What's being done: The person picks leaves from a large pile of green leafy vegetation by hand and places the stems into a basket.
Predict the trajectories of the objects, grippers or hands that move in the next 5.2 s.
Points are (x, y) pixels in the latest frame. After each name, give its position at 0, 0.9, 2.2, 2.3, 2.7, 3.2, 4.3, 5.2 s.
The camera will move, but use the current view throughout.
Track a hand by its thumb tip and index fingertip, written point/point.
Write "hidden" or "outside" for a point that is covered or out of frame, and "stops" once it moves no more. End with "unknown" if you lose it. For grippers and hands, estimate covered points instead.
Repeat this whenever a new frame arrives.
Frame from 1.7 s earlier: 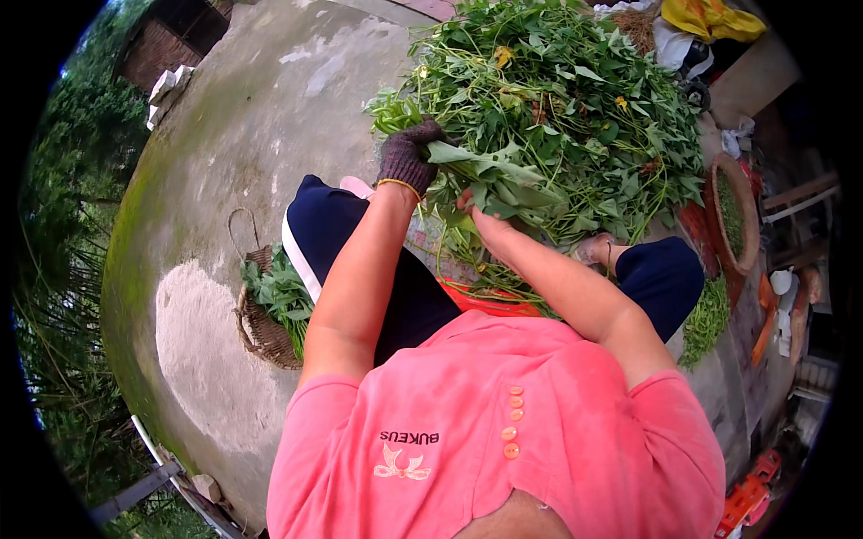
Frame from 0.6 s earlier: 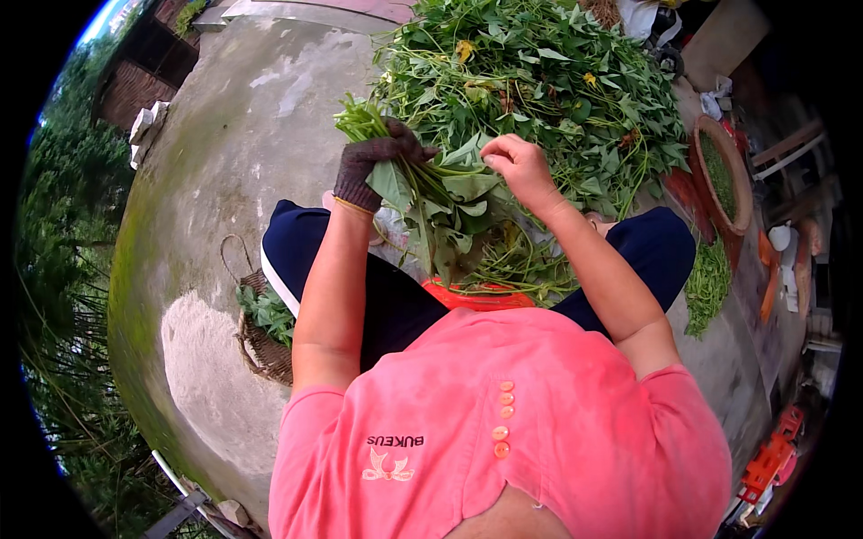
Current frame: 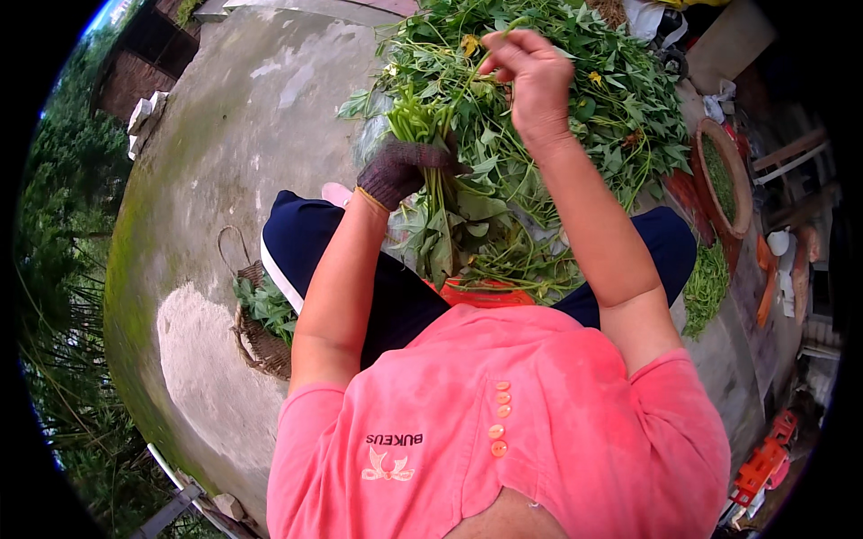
thick bunch of leafy green stems: (434, 182) (421, 172) (380, 165) (380, 163) (379, 172) (428, 174) (265, 306) (247, 289)
left hand: (438, 154)/(446, 134) (387, 154)/(393, 141) (317, 159)/(314, 156) (319, 162)/(316, 157) (340, 155)/(342, 148) (434, 147)/(439, 130) (277, 339)/(292, 329) (286, 334)/(276, 334)
right hand: (488, 42)/(486, 43) (504, 130)/(507, 131) (455, 216)/(458, 214) (456, 191)/(455, 192) (449, 180)/(453, 178) (510, 173)/(517, 174) (544, 250)/(535, 245) (516, 194)/(514, 186)

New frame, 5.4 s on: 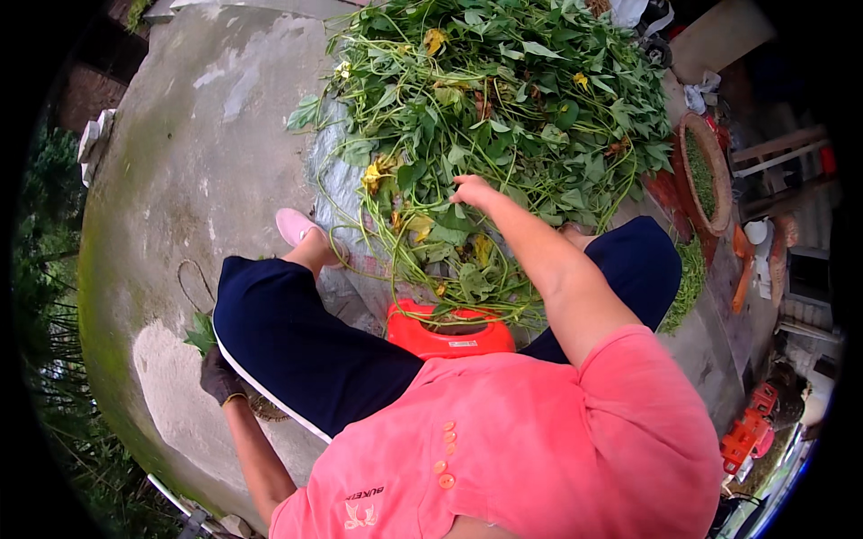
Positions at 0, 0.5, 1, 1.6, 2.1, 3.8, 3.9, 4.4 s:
long green vine: (452, 168) (451, 168) (456, 152) (488, 242) (516, 259) (464, 274) (475, 275) (532, 260)
left hand: (217, 348)/(217, 347) (430, 202)/(427, 205) (452, 225)/(453, 217) (526, 288)/(510, 275) (530, 291)/(506, 273) (422, 229)/(429, 232) (424, 236)/(429, 242) (285, 170)/(287, 176)
right hand: (450, 199)/(450, 181) (465, 241)/(456, 237) (458, 139)/(463, 131) (499, 249)/(497, 247) (521, 256)/(523, 252) (568, 287)/(563, 279) (576, 282)/(572, 276) (628, 306)/(623, 300)

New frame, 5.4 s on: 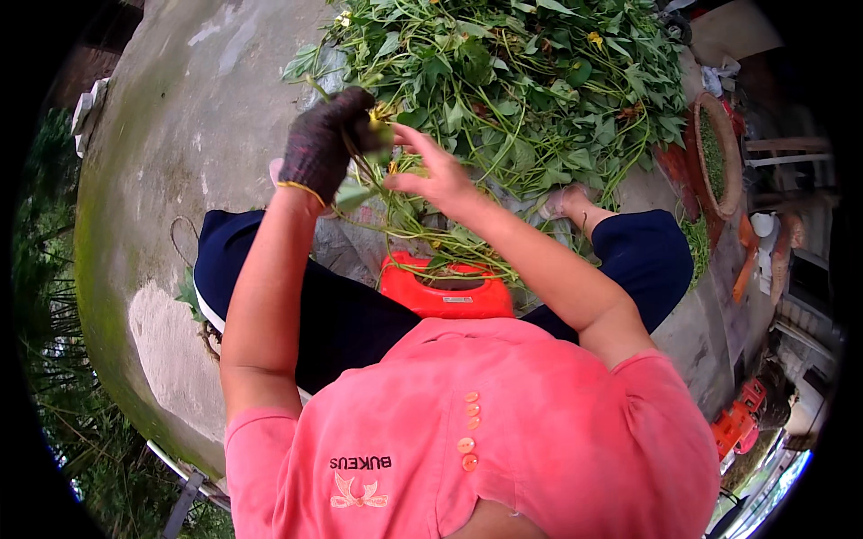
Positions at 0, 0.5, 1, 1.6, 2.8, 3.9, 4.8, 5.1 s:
small bunch of leaf stalks: (353, 146) (350, 132) (359, 138) (360, 130) (346, 121) (428, 197) (367, 173) (341, 163)
curved leafy green vine: hidden hidden (464, 40) (438, 67) (437, 119) (521, 183) (408, 137) (394, 143)
left hand: (353, 95)/(365, 97) (324, 77)/(346, 101) (379, 104)/(390, 124) (390, 104)/(388, 119) (385, 84)/(374, 75) (475, 171)/(477, 167) (392, 142)/(396, 136) (353, 137)/(362, 118)
right hand: (387, 182)/(397, 129) (383, 168)/(384, 174) (478, 25)/(477, 21) (454, 77)/(463, 82) (501, 109)/(494, 115) (616, 57)/(594, 63) (447, 162)/(452, 168) (423, 155)/(425, 159)

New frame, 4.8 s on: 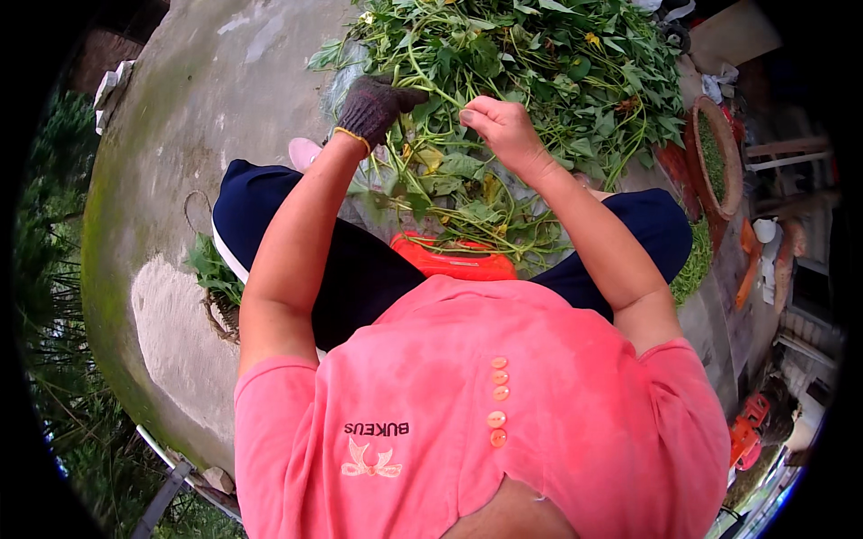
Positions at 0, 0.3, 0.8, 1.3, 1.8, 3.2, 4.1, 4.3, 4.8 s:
small bunch of leaf stalks: (391, 128) (367, 123) (325, 99) (325, 94) (328, 95) (422, 135) (413, 120) (406, 133) (571, 174)
curved leafy green vine: (431, 86) (421, 81) (471, 237) (452, 221) (456, 225) (473, 201) hidden hidden hidden
left hand: (415, 102)/(419, 99) (380, 101)/(389, 85) (288, 42)/(299, 50) (272, 41)/(286, 45) (290, 32)/(298, 48) (422, 71)/(428, 87) (428, 89)/(436, 101) (413, 86)/(422, 93) (614, 201)/(608, 205)
right hand: (463, 116)/(467, 124) (444, 103)/(444, 110) (497, 239)/(501, 241) (490, 228)/(488, 223) (507, 249)/(508, 243) (441, 93)/(438, 92) (466, 51)/(477, 46) (455, 72)/(454, 69) (550, 29)/(548, 40)

